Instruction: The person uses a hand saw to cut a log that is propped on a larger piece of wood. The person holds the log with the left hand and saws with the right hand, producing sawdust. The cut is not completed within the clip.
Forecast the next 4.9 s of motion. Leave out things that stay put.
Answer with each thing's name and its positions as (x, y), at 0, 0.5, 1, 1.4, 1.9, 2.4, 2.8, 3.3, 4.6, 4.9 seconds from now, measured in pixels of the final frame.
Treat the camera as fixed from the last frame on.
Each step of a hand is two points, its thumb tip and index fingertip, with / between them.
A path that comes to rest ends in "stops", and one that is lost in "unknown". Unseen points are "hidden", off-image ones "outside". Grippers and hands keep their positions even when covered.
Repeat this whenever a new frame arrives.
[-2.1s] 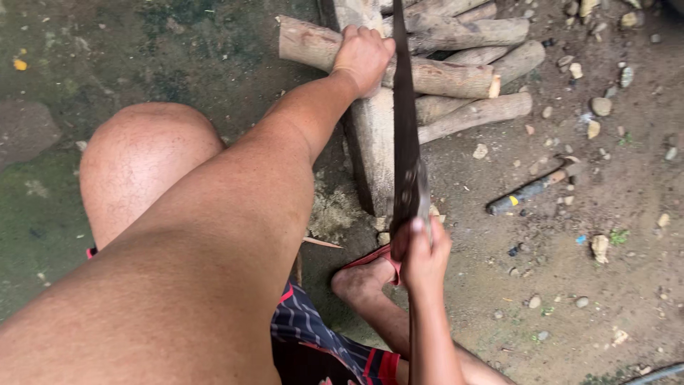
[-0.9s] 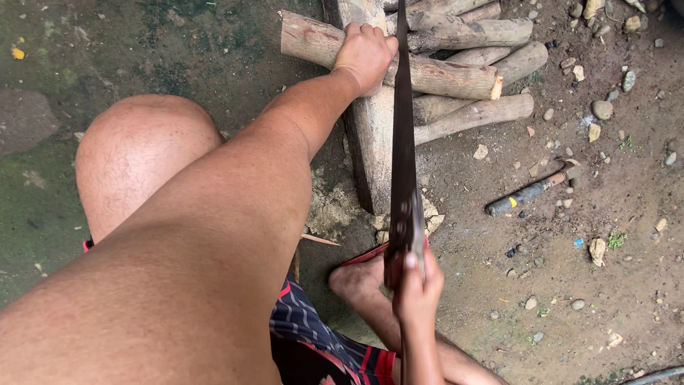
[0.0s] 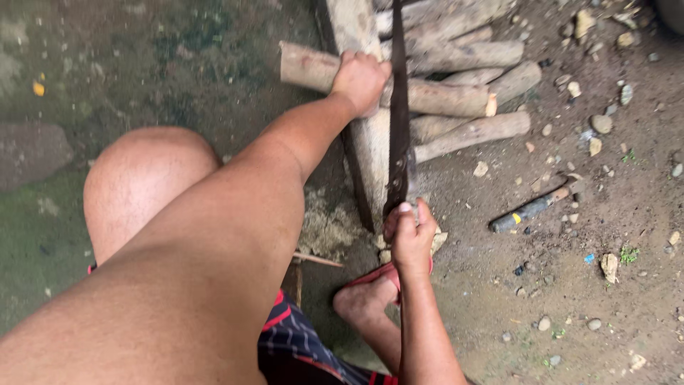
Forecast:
hand saw with dark blade: (400, 126) (389, 225) (397, 159) (397, 170) (391, 199) (407, 124) (387, 228) (408, 114) (408, 113) (399, 158)
left hand: (369, 89)/(375, 71) (367, 102)/(374, 84) (364, 106)/(366, 83) (363, 103)/(368, 81) (367, 102)/(374, 83) (361, 107)/(367, 88) (366, 105)/(371, 87) stops
right hand: (404, 202)/(399, 215) (388, 335)/(388, 324) (391, 252)/(388, 258) (390, 264)/(387, 267) (394, 298)/(390, 290) (397, 213)/(394, 225) (391, 340)/(388, 325) (400, 196)/(395, 206) (399, 205)/(395, 216) (395, 257)/(391, 265)

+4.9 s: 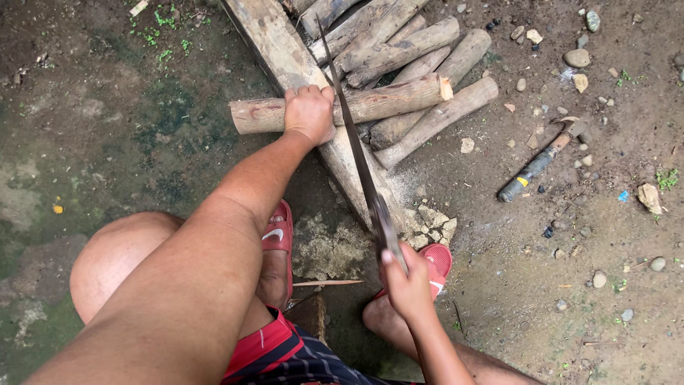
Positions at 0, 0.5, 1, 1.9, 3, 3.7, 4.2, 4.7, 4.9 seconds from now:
hand saw with dark blade: (360, 160) (371, 189) (349, 119) (344, 106) (347, 114) (387, 237) (347, 121) (378, 217) (382, 219)
right hand: (386, 255)/(386, 264) (405, 286)/(402, 286) (368, 193)/(367, 203) (364, 177)/(363, 185) (367, 181)/(365, 190) (423, 354)/(414, 351) (366, 179)/(366, 191) (414, 339)/(406, 335) (418, 338)/(410, 338)

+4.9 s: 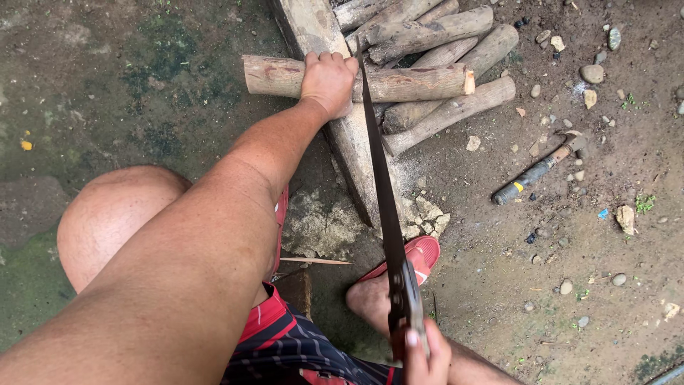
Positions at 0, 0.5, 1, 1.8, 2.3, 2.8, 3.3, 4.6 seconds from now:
hand saw with dark blade: (387, 209) (368, 94) (389, 233) (369, 98) (387, 229) (363, 76) (376, 161) (391, 195)
right hand: (410, 329)/(401, 327) (380, 163)/(377, 173) (411, 352)/(400, 348) (377, 172)/(373, 182) (407, 335)/(398, 329) (374, 148)/(371, 160) (396, 256)/(389, 259) (422, 311)/(412, 309)

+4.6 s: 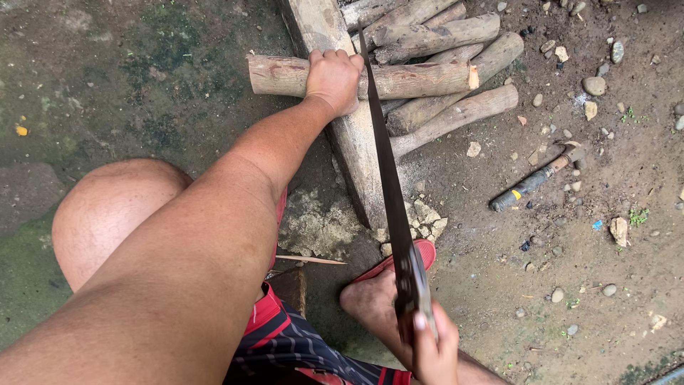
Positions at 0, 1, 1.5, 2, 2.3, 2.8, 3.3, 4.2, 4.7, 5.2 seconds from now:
hand saw with dark blade: (392, 198) (373, 93) (390, 217) (376, 106) (377, 105) (378, 112) (384, 166) (377, 97) (395, 214) (378, 113)
right hand: (419, 315)/(409, 313) (389, 161)/(383, 173) (415, 338)/(402, 339) (395, 179)/(389, 192) (395, 177)/(389, 189) (390, 183)/(385, 194) (405, 262)/(395, 269) (392, 169)/(387, 184) (420, 336)/(410, 343) (400, 194)/(396, 208)

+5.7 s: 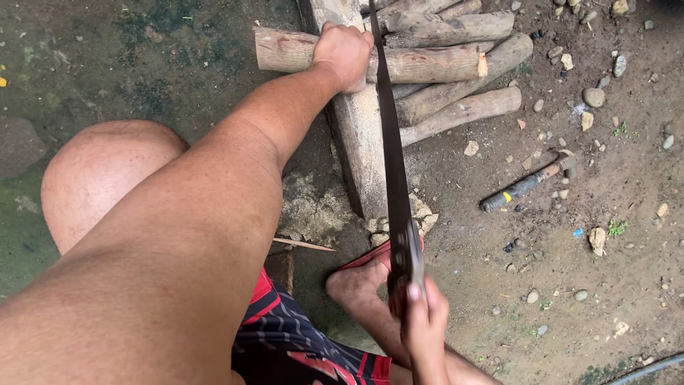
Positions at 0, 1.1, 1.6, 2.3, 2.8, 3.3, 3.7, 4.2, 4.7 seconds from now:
hand saw with dark blade: (395, 176) (391, 141) (392, 127) (393, 176) (388, 92) (387, 80) (404, 200) (387, 68) (394, 176)
left hand: (351, 79)/(351, 46) (349, 67)/(353, 39) (351, 71)/(353, 41) (348, 71)/(351, 45) (353, 71)/(357, 45) (347, 65)/(349, 40) stops
right hand: (414, 285)/(402, 287) (410, 237)/(400, 248) (412, 213)/(405, 231) (413, 285)/(402, 290) (407, 170)/(399, 189) (405, 156)/(399, 172) (427, 323)/(415, 330) (405, 143)/(399, 158) (417, 287)/(408, 295)

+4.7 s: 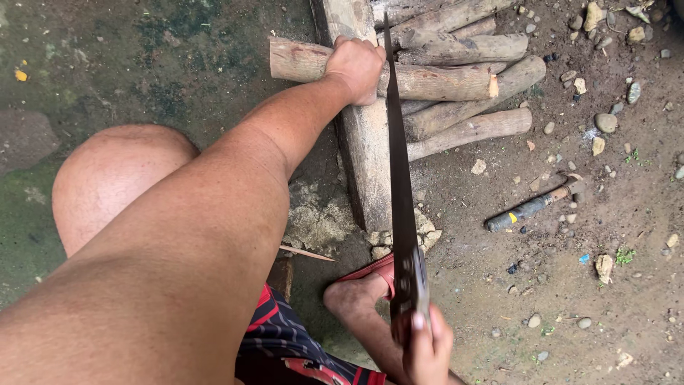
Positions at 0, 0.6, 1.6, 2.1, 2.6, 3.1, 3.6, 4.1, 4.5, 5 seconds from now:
hand saw with dark blade: (402, 198) (401, 79) (396, 171) (396, 96) (398, 228) (398, 115) (390, 166) (393, 156) (398, 92) (386, 212)
right hand: (419, 313)/(410, 320) (417, 150)/(411, 165) (405, 275)/(394, 280) (400, 159)/(395, 173) (419, 351)/(405, 349) (403, 195)/(396, 208) (395, 265)/(385, 274) (399, 247)/(391, 249) (396, 159)/(389, 173) (395, 338)/(400, 321)

